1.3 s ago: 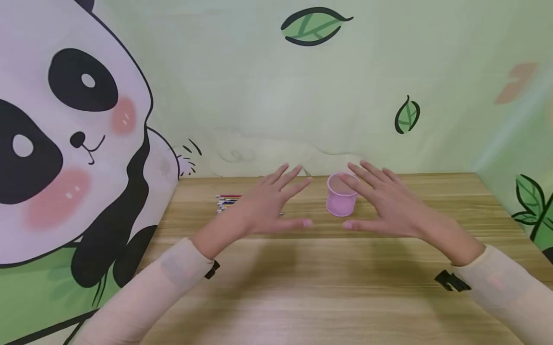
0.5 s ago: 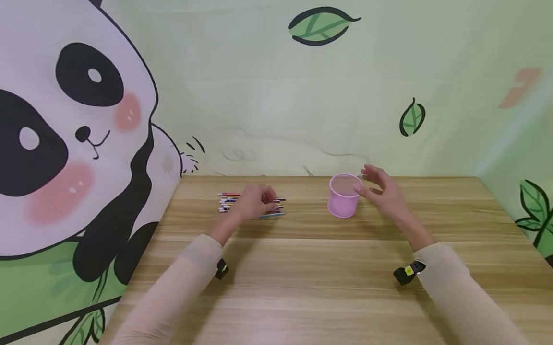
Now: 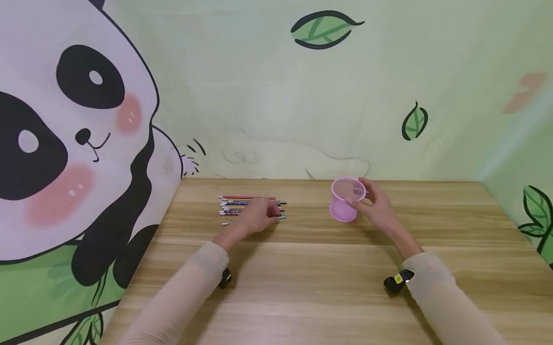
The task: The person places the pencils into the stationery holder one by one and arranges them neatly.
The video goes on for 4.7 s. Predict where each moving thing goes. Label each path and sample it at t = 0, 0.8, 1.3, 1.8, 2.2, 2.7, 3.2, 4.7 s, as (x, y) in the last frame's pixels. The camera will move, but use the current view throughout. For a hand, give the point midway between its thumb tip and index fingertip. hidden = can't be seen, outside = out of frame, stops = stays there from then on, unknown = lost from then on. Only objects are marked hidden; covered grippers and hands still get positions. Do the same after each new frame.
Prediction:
teal pencil: (255, 221) (255, 222) (254, 225) (259, 224) (293, 218) (325, 184) (333, 165) (344, 186)
left hand: (276, 215) (276, 215) (276, 216) (279, 216) (299, 199) (318, 165) (319, 145) (336, 164)

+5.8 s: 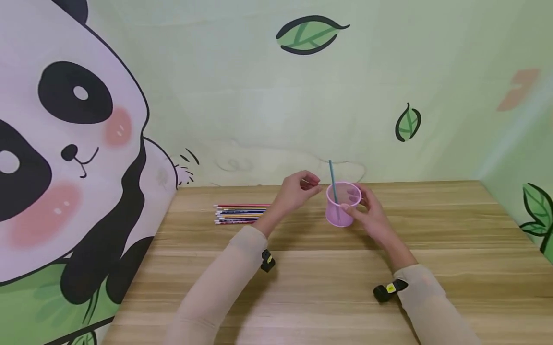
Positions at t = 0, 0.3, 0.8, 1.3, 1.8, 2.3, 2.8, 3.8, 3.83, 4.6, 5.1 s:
red patterned pencil: (245, 223) (245, 223) (245, 223) (245, 223) (246, 226) (249, 227) (264, 223) (326, 171) (326, 170) (331, 185) (331, 191)
left hand: (313, 184) (294, 196) (265, 212) (266, 218) (264, 221) (266, 221) (280, 205) (320, 157) (320, 156) (321, 167) (323, 173)

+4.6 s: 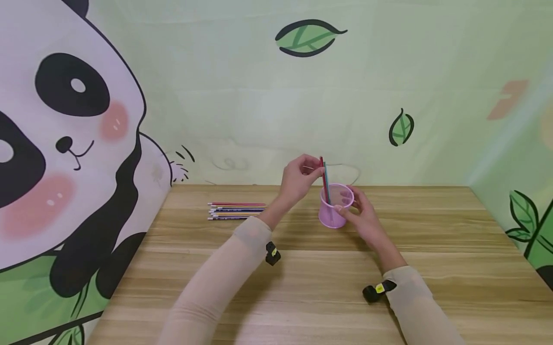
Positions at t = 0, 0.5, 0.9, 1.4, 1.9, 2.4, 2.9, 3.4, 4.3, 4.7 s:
black pencil: (240, 218) (240, 218) (240, 218) (240, 218) (240, 218) (241, 220) (241, 221) (239, 220) (244, 226) (253, 224)
left hand: (316, 168) (318, 174) (314, 179) (289, 191) (264, 211) (263, 215) (263, 215) (262, 215) (264, 210) (274, 204)

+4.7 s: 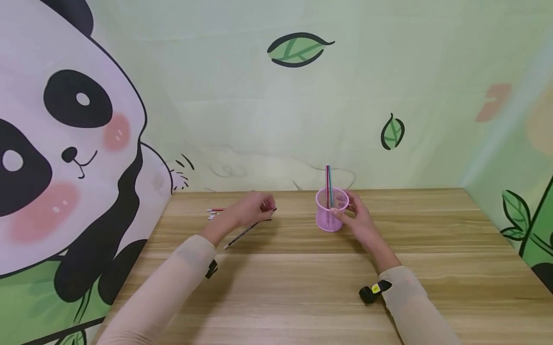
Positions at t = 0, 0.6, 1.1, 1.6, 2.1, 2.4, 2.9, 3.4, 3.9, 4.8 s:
black pencil: (251, 228) (299, 200) (314, 182) (318, 178) (322, 195) (324, 196) stops
left hand: (271, 208) (295, 180) (304, 163) (307, 158) (313, 171) (315, 174) (304, 186) (269, 204) (263, 214) (261, 216)

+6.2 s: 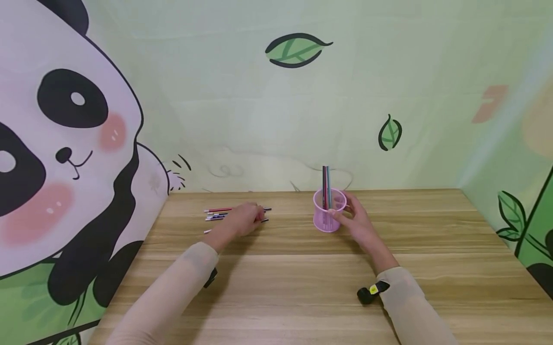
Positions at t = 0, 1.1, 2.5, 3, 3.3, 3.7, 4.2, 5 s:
dark striped pencil: (239, 226) (251, 228) (275, 210) (296, 185) (306, 174) (310, 172) (315, 187) (323, 196)
left hand: (260, 218) (269, 210) (282, 189) (289, 162) (296, 150) (299, 150) (305, 164) (297, 181)

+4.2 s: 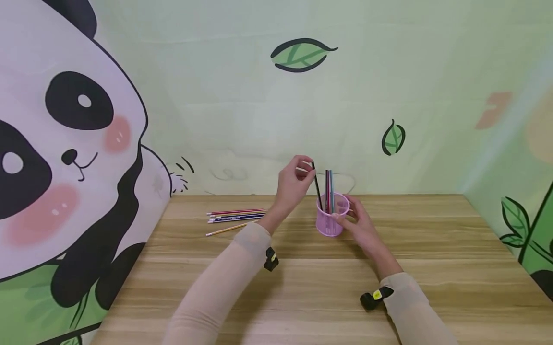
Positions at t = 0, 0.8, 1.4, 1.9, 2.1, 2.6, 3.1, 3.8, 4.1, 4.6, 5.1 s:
dark striped pencil: (318, 191) (326, 200) stops
yellow pencil: (237, 227) (237, 227) (237, 227) (237, 227) (239, 226) (241, 232) (270, 219) (314, 196) (318, 179) (312, 183) (313, 180)
left hand: (308, 167) (300, 184) (260, 207) (254, 217) (255, 219) (259, 224) (279, 205) (305, 179) (307, 165) (302, 168) (302, 164)

